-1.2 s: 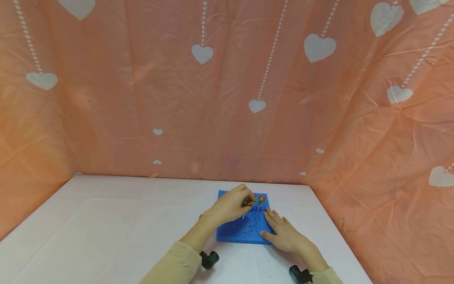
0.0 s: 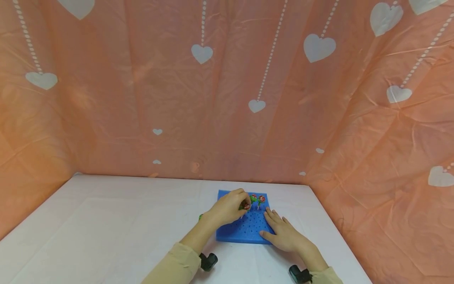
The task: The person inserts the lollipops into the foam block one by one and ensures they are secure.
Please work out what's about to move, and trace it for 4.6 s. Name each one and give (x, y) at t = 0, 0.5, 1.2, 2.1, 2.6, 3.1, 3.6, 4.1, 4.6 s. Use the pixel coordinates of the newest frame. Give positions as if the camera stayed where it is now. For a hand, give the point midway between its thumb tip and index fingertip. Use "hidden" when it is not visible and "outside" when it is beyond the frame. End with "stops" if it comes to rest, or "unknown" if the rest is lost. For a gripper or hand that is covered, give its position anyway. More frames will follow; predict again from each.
green and red wrapped lollipop: (200, 217) (200, 217) (200, 217) (200, 217) (203, 221) (203, 220) (204, 215) (207, 212) (211, 210)
left hand: (246, 209) (246, 209) (240, 203) (204, 207) (202, 218) (202, 218) (203, 213) (206, 212) (210, 210)

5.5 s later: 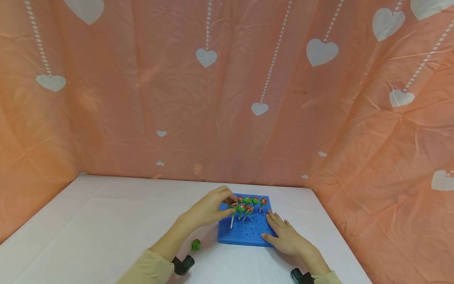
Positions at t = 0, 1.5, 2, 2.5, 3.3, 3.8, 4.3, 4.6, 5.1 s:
green and red wrapped lollipop: (234, 209) (261, 208) (259, 210) stops
left hand: (233, 208) (260, 209) (257, 210) (255, 211) (256, 210) (248, 206) (230, 207) (218, 218) (203, 240)

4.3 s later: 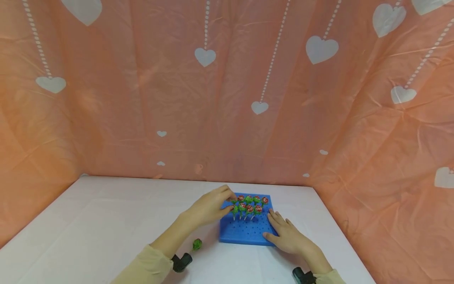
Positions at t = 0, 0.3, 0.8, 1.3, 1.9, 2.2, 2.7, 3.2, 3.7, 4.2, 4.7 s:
green and red wrapped lollipop: (196, 245) (196, 245) (196, 245) (197, 245) (203, 239) (209, 231) (223, 222) (242, 215) (256, 209) (263, 208) (265, 207)
left hand: (231, 206) (219, 218) (204, 240) (198, 246) (204, 240) (208, 232) (222, 224) (242, 215) (256, 209) (263, 207) (265, 208)

